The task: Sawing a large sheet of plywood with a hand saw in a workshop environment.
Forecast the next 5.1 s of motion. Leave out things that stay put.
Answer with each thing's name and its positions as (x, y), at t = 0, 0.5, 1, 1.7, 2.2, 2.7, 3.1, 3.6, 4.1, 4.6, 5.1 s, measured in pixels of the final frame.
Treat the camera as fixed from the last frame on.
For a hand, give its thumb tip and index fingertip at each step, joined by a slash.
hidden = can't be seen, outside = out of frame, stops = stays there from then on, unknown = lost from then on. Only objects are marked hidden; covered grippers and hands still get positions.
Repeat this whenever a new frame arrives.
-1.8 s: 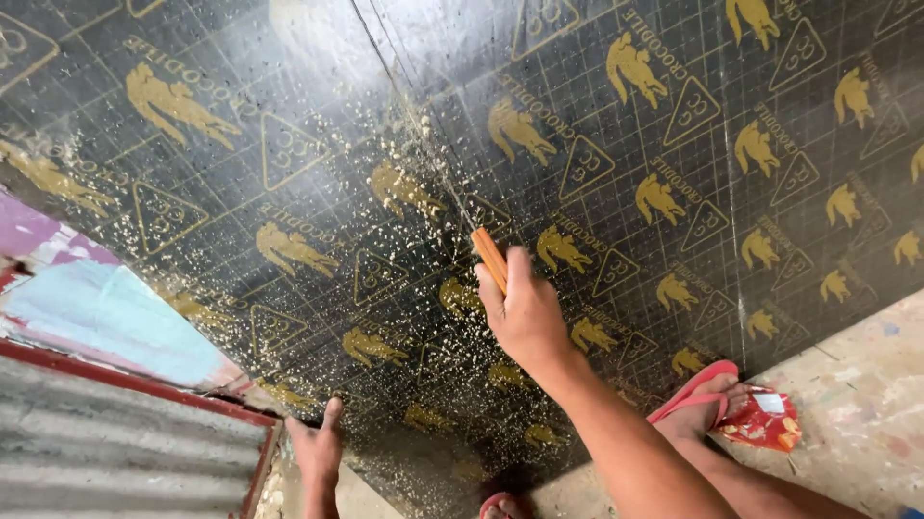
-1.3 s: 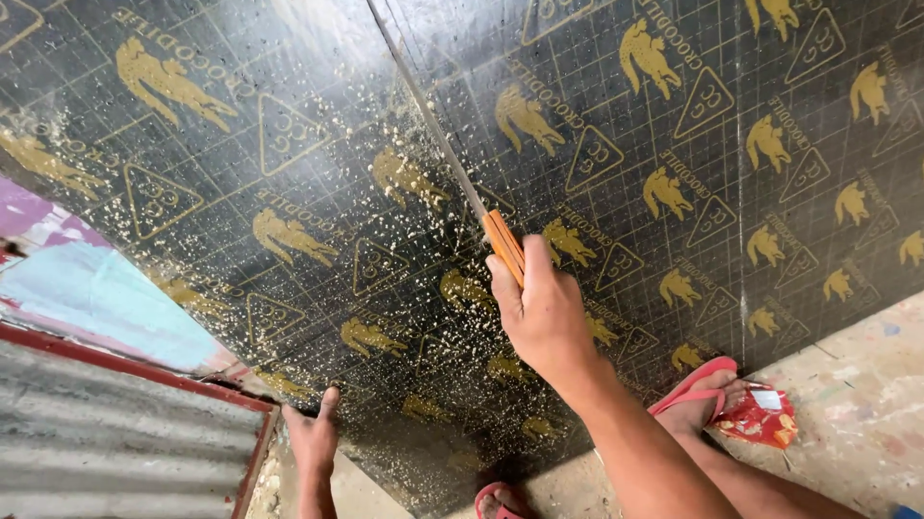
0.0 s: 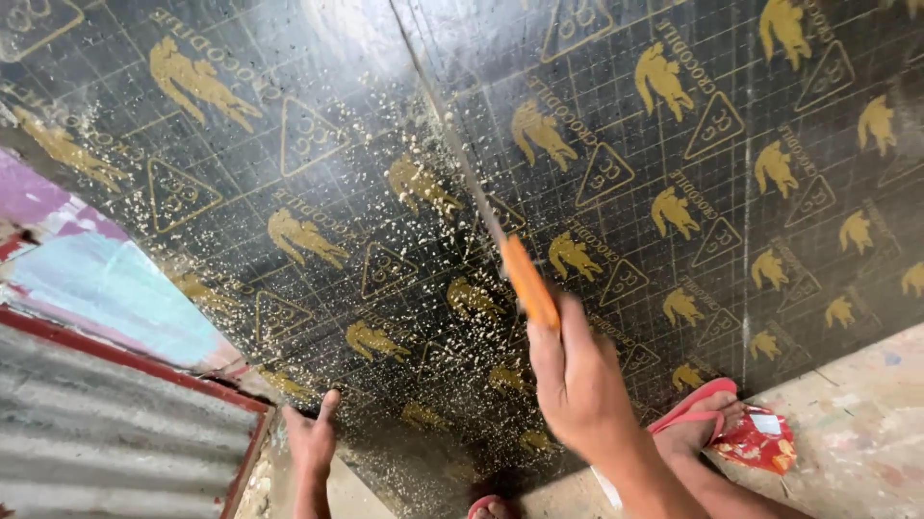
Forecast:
hand saw with orange handle: (491, 223) (489, 223) (514, 267) (469, 166) (491, 220) (519, 274) (507, 264) (491, 227) (477, 211) (474, 178) (506, 246)
right hand: (546, 339)/(529, 312) (524, 303)/(515, 298) (552, 343)/(542, 340) (501, 246)/(496, 252) (526, 288)/(519, 295) (553, 347)/(550, 344) (547, 344)/(536, 346) (526, 304)/(519, 308) (509, 278)/(509, 266) (510, 261)/(506, 257) (538, 321)/(539, 309)

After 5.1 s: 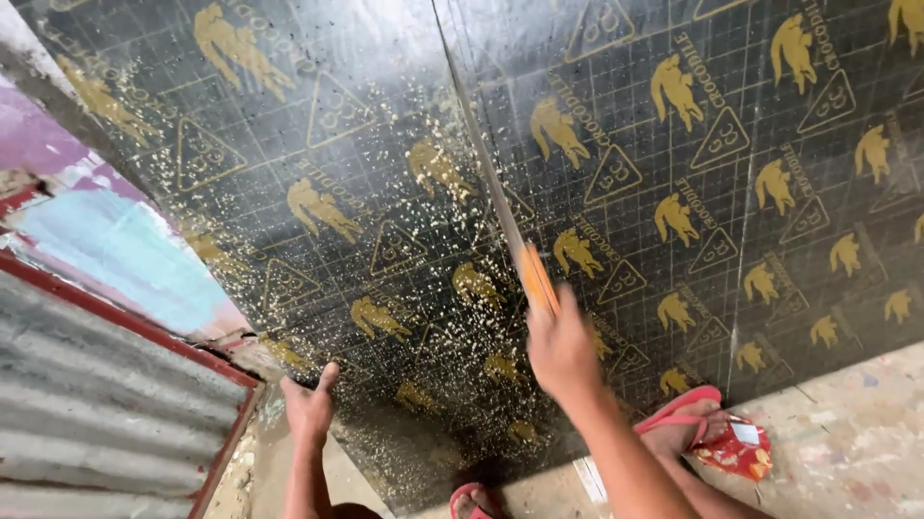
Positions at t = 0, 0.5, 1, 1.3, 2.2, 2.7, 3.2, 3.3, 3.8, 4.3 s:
hand saw with orange handle: (510, 228) (527, 278) (526, 295) (486, 169) (536, 291) (522, 247) (499, 193) (509, 229) (499, 198) (489, 180)
right hand: (535, 302)/(536, 291) (553, 349)/(546, 351) (553, 370)/(548, 361) (509, 244)/(501, 237) (579, 377)/(572, 371) (557, 338)/(559, 324) (525, 276)/(522, 260) (537, 317)/(530, 310) (521, 274)/(512, 262) (514, 245)/(507, 245)

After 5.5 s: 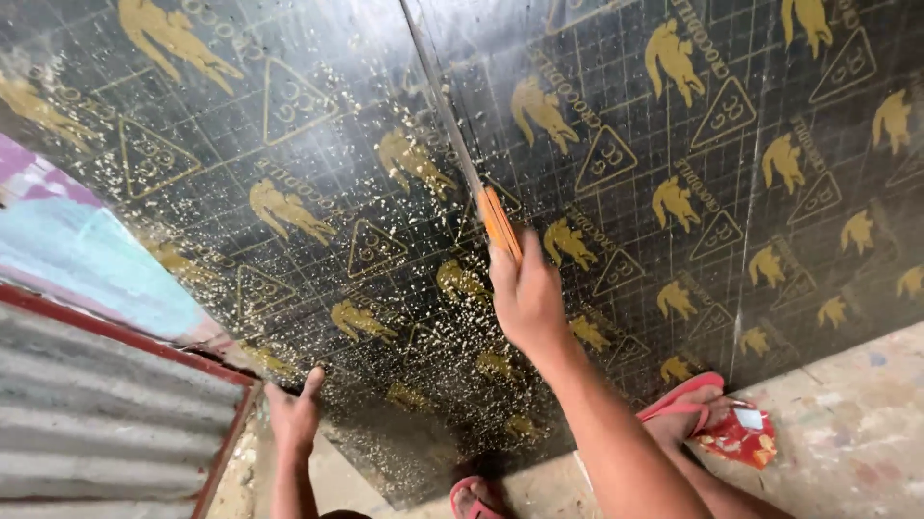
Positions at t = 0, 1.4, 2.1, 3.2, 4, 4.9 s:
hand saw with orange handle: (471, 173) (522, 276) (485, 188) (494, 226) (471, 168) (488, 212)
left hand: (318, 368)/(265, 385) (322, 373)/(292, 384) (321, 368)/(272, 381) stops
right hand: (499, 259)/(496, 258) (548, 359)/(547, 351) (514, 270)/(515, 264) (518, 281)/(512, 289) (496, 247)/(490, 248) (515, 277)/(509, 278)

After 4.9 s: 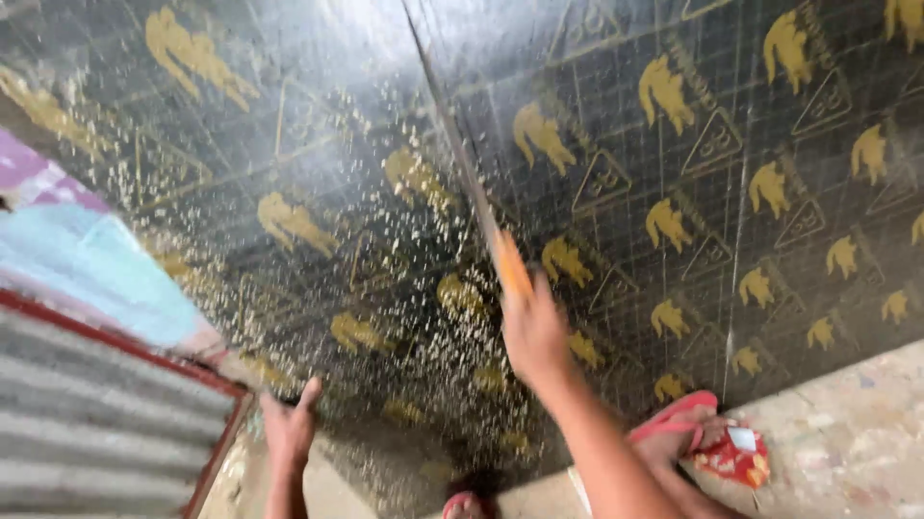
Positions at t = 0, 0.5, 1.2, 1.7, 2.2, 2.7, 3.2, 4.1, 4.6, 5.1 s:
hand saw with orange handle: (487, 219) (514, 268) (470, 153) (500, 223) (459, 135) (502, 254) (466, 150) (510, 272) (506, 238) (463, 145)
left hand: (316, 373)/(264, 389) (318, 374)/(265, 388) (320, 377)/(273, 391) (316, 374)/(264, 391) (298, 369)/(255, 383) (169, 169)/(97, 188) (182, 178)/(132, 187) (177, 186)/(131, 194) (178, 187)/(133, 192) (172, 186)/(123, 189)
right hand: (511, 283)/(505, 284) (537, 335)/(536, 324) (496, 241)/(508, 225) (523, 294)/(525, 279) (491, 212)/(510, 156) (538, 353)/(552, 287) (491, 206)/(501, 142) (550, 365)/(559, 305) (539, 327)/(549, 261) (489, 214)/(492, 148)

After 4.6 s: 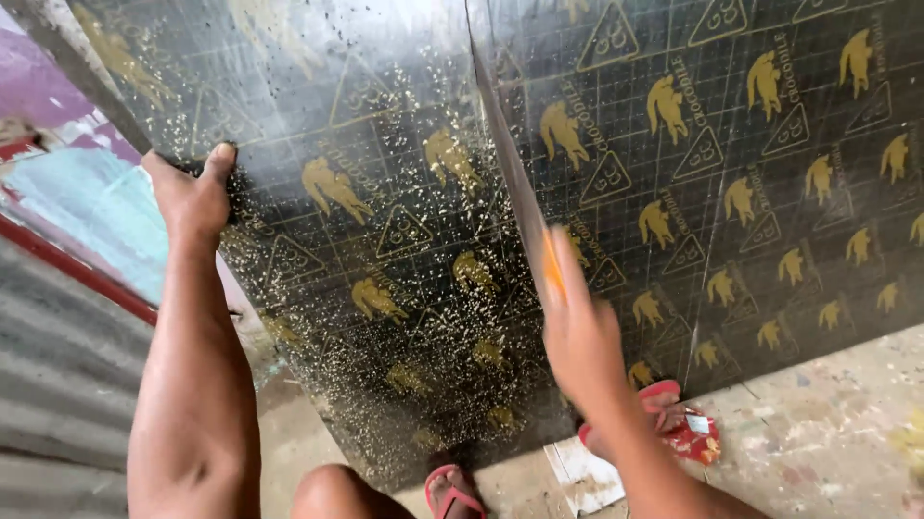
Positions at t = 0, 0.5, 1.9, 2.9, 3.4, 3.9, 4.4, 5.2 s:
hand saw with orange handle: (527, 216) (501, 134) (503, 138) (504, 147) (519, 221) (529, 256) (510, 137) (514, 169)
left hand: (224, 147)/(178, 147) (216, 145)/(168, 143) (223, 147)/(174, 147) (219, 151)/(152, 149) (219, 148)/(145, 150) (220, 152)/(168, 143) (222, 155)/(182, 146) (225, 153)/(173, 149)
right hand: (548, 294)/(562, 237) (517, 194)/(525, 139) (520, 211)/(527, 201) (517, 209)/(521, 208) (531, 278)/(538, 265) (548, 321)/(556, 310) (522, 212)/(538, 179) (522, 230)/(523, 232)

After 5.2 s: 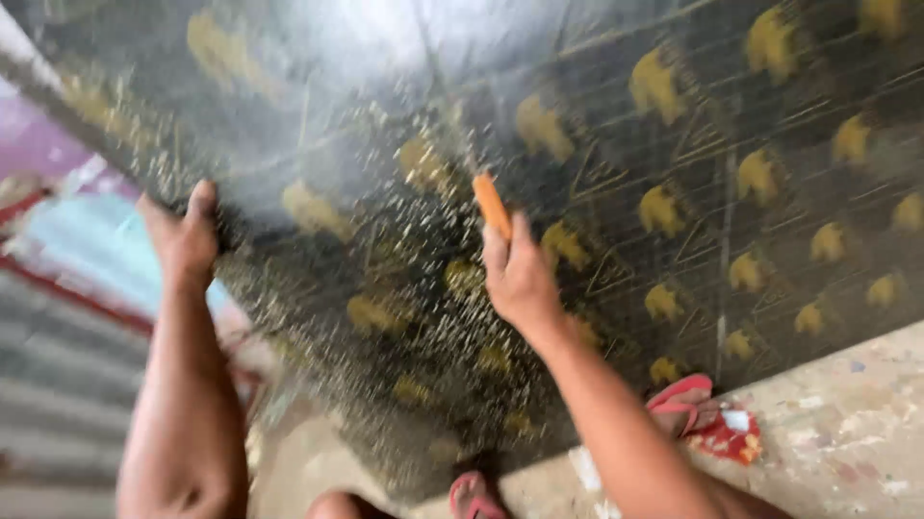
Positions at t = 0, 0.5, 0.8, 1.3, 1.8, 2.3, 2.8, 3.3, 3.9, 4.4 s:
hand saw with orange handle: (478, 173) (484, 192) (478, 191) (455, 119) (463, 157) (499, 229) (515, 278) (488, 212) (473, 142) (502, 249)
left hand: (200, 186)/(152, 187) (194, 188)/(141, 196) (195, 188)/(131, 204) (190, 187)/(138, 197) (194, 188)/(131, 204) (193, 191)/(150, 186) (191, 189)/(159, 185) (193, 192)/(156, 182) (200, 190)/(168, 189) (195, 190)/(137, 204)
right hand: (491, 236)/(496, 237) (507, 258)/(501, 261) (501, 261)/(494, 265) (475, 183)/(469, 194) (483, 225)/(483, 219) (528, 292)/(533, 272) (549, 350)/(549, 325) (516, 298)/(516, 287) (490, 212)/(487, 217) (523, 306)/(520, 302)

